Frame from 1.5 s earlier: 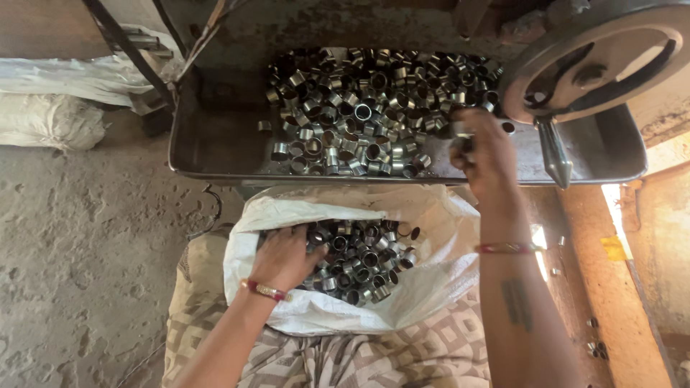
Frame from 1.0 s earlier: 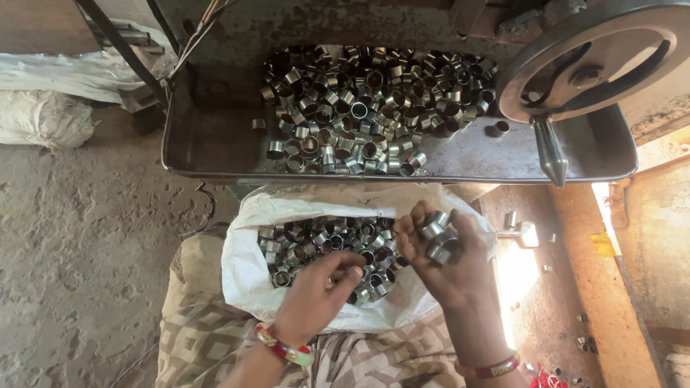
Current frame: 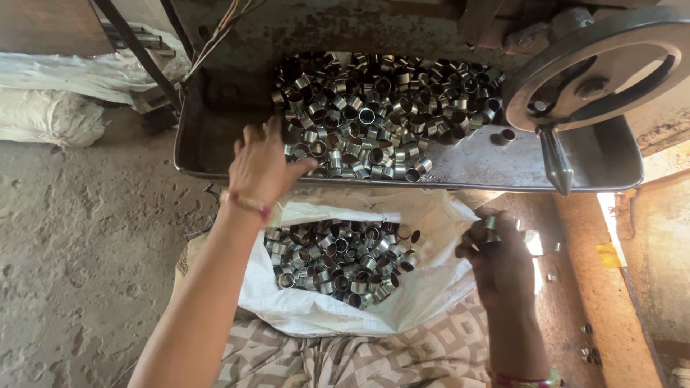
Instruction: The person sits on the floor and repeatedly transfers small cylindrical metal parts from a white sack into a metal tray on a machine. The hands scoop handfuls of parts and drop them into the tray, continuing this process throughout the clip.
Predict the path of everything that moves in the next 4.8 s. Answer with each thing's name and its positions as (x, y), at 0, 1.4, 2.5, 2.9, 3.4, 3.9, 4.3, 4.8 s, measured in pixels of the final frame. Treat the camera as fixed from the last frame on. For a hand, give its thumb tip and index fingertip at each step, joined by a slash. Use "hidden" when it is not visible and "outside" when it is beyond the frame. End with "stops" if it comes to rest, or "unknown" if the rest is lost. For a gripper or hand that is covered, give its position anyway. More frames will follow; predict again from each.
handful of metal sleeves: (289, 149) (369, 275) hidden hidden hidden hidden hidden hidden
handful of metal sleeves: hidden hidden (301, 128) (302, 148) (360, 265) (352, 259) hidden hidden
handful of metal sleeves: hidden hidden (417, 140) (434, 156) (381, 223) (397, 238) (417, 255) (400, 254)
left hand: (312, 167)/(280, 124) (349, 248)/(373, 251) (310, 160)/(308, 139) (285, 134)/(304, 129) (341, 230)/(365, 230) (351, 251)/(355, 234) (351, 265)/(355, 248) (345, 270)/(353, 256)
right hand: (502, 216)/(477, 217) (394, 258)/(382, 236) (389, 169)/(420, 123) (437, 131)/(440, 121) (373, 247)/(364, 210) (392, 241)/(384, 221) (437, 238)/(409, 228) (444, 236)/(402, 229)

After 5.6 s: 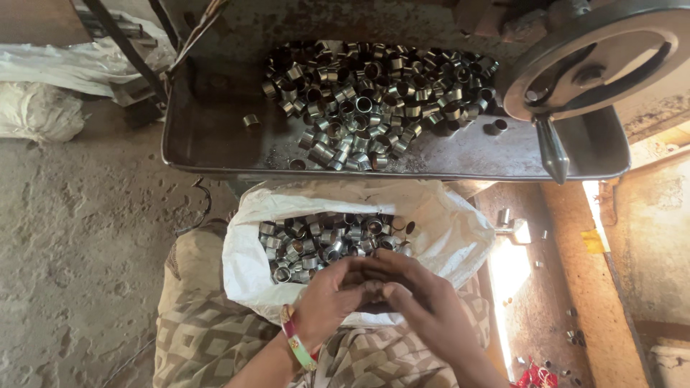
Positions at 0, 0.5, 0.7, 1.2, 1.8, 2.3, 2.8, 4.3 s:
handful of metal sleeves: (372, 289) (534, 216) hidden hidden hidden hidden hidden hidden
left hand: (379, 281)/(383, 268) (387, 289)/(384, 267) (373, 328)/(370, 284) (365, 365)/(356, 349) (350, 252)/(342, 215) (354, 284)/(360, 277) (340, 205)/(360, 183) (372, 227)/(355, 213)
right hand: (386, 288)/(378, 253) (481, 239)/(489, 220) (574, 190)/(585, 176) (613, 123)/(617, 118) (489, 124)/(492, 120) (499, 111)/(501, 115) stops

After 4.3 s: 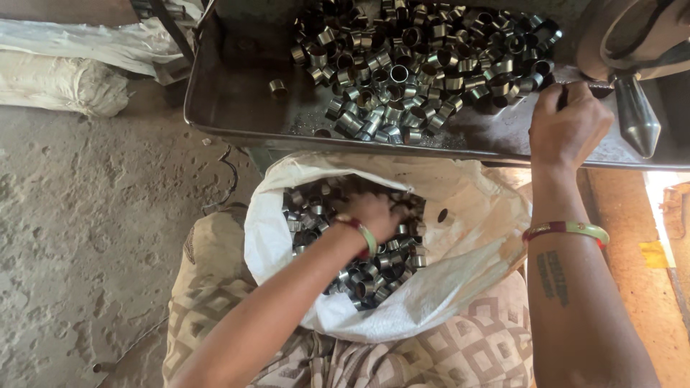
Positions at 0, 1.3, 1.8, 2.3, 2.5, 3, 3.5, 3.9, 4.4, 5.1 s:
white woven sack: (383, 246) (383, 246) (379, 240) (380, 238) (386, 242) (386, 242) (400, 232) (386, 245) (382, 255) (382, 255)
left hand: (401, 216)/(383, 200) (318, 244)/(333, 231) (319, 201)/(320, 192) (343, 214)/(333, 198) (355, 279)/(358, 236) (348, 241)/(358, 238) (338, 162)/(337, 161) (337, 226)/(329, 197) (331, 228)/(321, 189) (346, 266)/(350, 259)
right hand: (562, 92)/(561, 97) (383, 257)/(380, 226) (375, 194)/(401, 177) (399, 198)/(423, 177) (395, 261)/(406, 222) (408, 247)/(411, 221) (465, 205)/(464, 189) (444, 222)/(438, 200) (407, 254)/(395, 231) (360, 217)/(359, 203)

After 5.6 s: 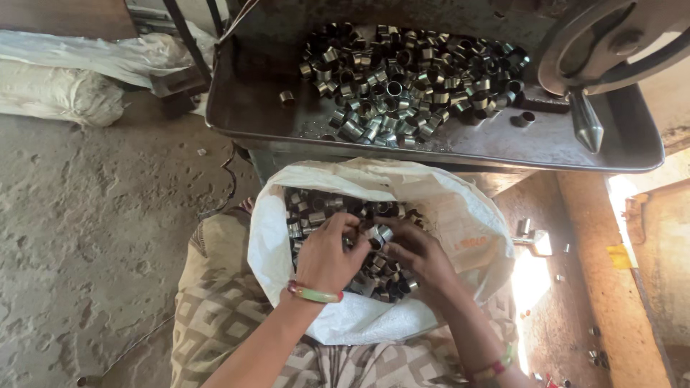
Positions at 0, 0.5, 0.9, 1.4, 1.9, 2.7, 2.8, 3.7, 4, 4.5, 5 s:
few shiny metal sleeves: (376, 235) (393, 260) (540, 309) hidden hidden hidden hidden hidden hidden hidden hidden
handful of metal sleeves: hidden hidden hidden hidden (509, 109) (510, 111) (500, 114) (411, 283) (407, 279) (404, 275) (397, 270)
handful of metal sleeves: hidden hidden hidden hidden hidden (326, 106) (315, 112) (380, 275) (367, 254) hidden hidden
left hand: (366, 243)/(355, 225) (396, 276)/(385, 245) (362, 273)/(354, 240) (357, 167)/(355, 155) (358, 99)/(321, 60) (336, 107)/(330, 107) (326, 87)/(325, 92) (383, 275)/(396, 256) (368, 259)/(377, 237) (335, 257)/(327, 238) (320, 253)/(321, 251)
right hand: (385, 248)/(381, 231) (409, 273)/(401, 263) (534, 314)/(517, 291) (573, 227)/(558, 224) (480, 111)/(525, 74) (491, 101)/(498, 109) (490, 98)/(490, 108) (433, 284)/(399, 263) (436, 268)/(404, 249) (441, 267)/(409, 252) (421, 260)/(406, 264)

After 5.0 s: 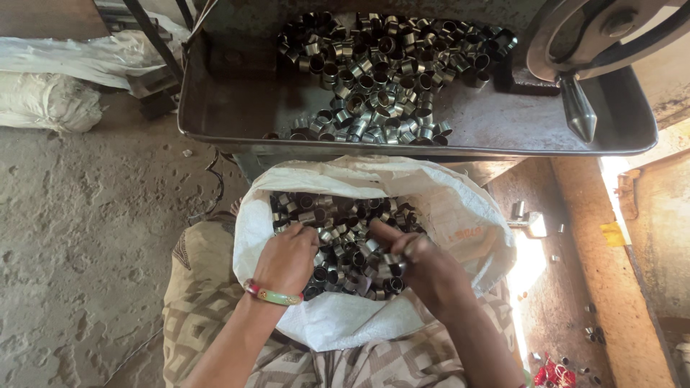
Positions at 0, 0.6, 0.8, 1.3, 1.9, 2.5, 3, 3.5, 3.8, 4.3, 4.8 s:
handful of metal sleeves: hidden hidden (313, 123) (324, 116) (322, 105) (343, 219) hidden hidden hidden hidden hidden
handful of metal sleeves: hidden (448, 122) (437, 121) (439, 123) (475, 97) (433, 194) (432, 217) (409, 238) (401, 250) (392, 251) (391, 245)
handful of metal sleeves: hidden hidden hidden hidden hidden hidden hidden hidden (363, 112) (342, 111) (341, 163)
left hand: (309, 248)/(310, 245) (327, 211)/(326, 203) (332, 138)/(320, 124) (324, 138)/(329, 120) (309, 85)/(325, 86) (322, 199)/(355, 196) (349, 239)/(345, 233) (353, 194)/(358, 188) (398, 140)/(371, 108) (341, 102)/(342, 92) (326, 155)/(336, 139)
right hand: (411, 246)/(396, 252) (427, 123)/(451, 109) (420, 134)/(438, 121) (432, 140)/(435, 118) (478, 100)/(479, 94) (438, 197)/(424, 192) (434, 214)/(419, 198) (435, 226)/(404, 212) (438, 223)/(397, 221) (414, 227)/(384, 224) (413, 222)/(385, 220)

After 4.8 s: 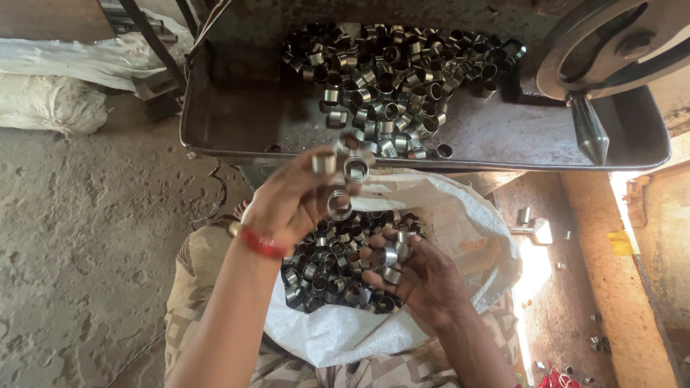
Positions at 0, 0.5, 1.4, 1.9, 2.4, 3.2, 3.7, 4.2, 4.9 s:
handful of metal sleeves: (392, 257) (407, 255) (376, 275) (367, 268) hidden hidden hidden hidden hidden
handful of metal sleeves: (343, 175) (337, 237) hidden hidden hidden hidden hidden hidden hidden
handful of metal sleeves: hidden hidden hidden hidden (354, 125) (350, 155) hidden hidden hidden
handful of metal sleeves: hidden hidden hidden hidden hidden hidden (348, 126) (355, 120) (369, 183)
handful of metal sleeves: hidden hidden hidden hidden hidden (418, 127) (423, 116) (419, 119) (480, 111)
left hand: (328, 167)/(338, 151) (326, 240)/(337, 228) (361, 259)/(355, 257) (338, 213)/(343, 207) (382, 163)/(360, 110) (326, 137)/(352, 135) (355, 217)/(365, 200) (364, 150)/(360, 120) (346, 151)/(370, 151)
right hand: (415, 234)/(386, 231) (432, 236)/(406, 233) (378, 269)/(366, 256) (418, 243)/(369, 244) (446, 184)/(450, 164) (399, 157)/(420, 140) (402, 130)/(429, 103) (398, 135)/(416, 108) (500, 96)/(485, 101)

